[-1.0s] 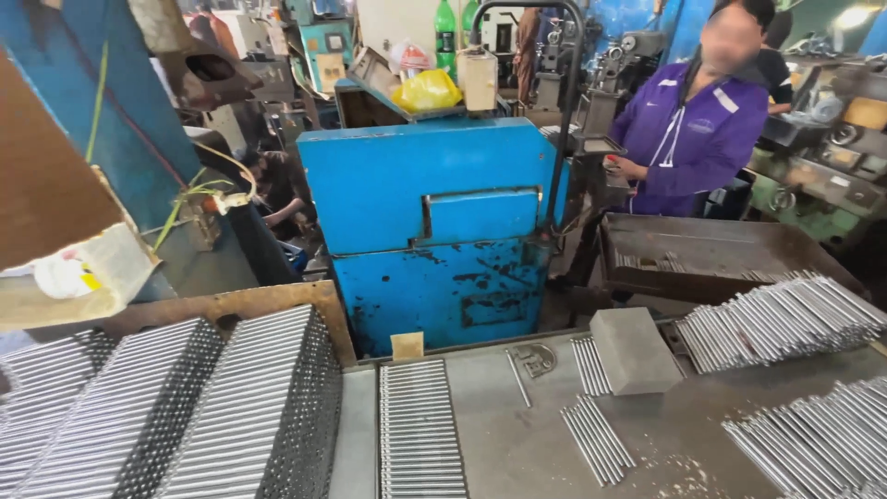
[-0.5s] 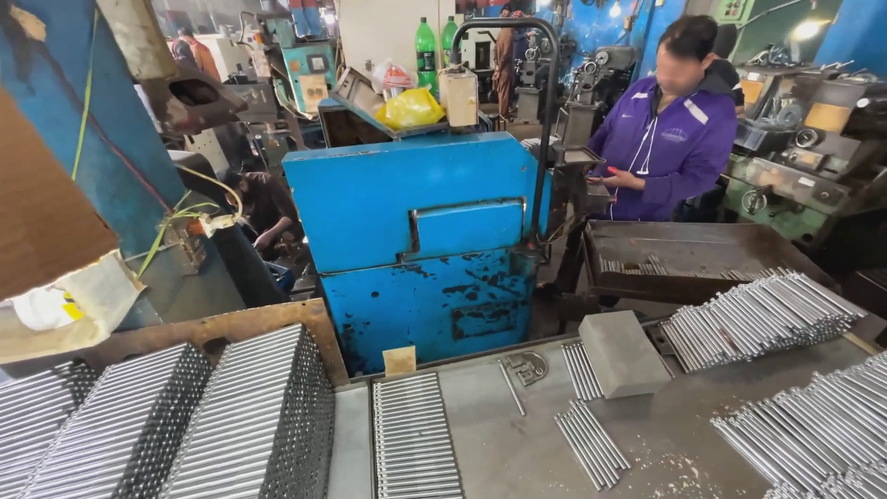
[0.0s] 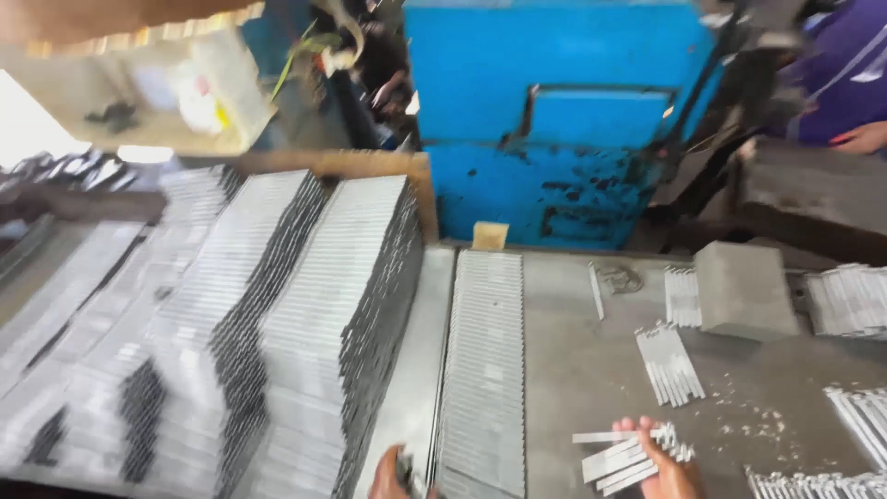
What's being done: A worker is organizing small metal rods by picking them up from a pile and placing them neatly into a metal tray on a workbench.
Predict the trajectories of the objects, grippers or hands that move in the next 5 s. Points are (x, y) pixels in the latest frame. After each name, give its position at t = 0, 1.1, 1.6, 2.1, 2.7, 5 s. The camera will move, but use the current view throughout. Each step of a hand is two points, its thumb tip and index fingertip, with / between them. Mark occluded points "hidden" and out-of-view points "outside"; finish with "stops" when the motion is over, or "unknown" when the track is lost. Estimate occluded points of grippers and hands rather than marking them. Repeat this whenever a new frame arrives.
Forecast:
bunch of steel rods: (631, 456) (471, 483) (467, 496) (471, 493) outside hidden
small metal gauge: (409, 475) hidden outside outside outside hidden
left hand: (439, 480)/(401, 441) (428, 462)/(448, 476) (420, 493)/outside outside outside unknown
right hand: (635, 428)/(638, 417) (473, 495)/(469, 497) outside/(478, 478) outside/(483, 490) outside unknown

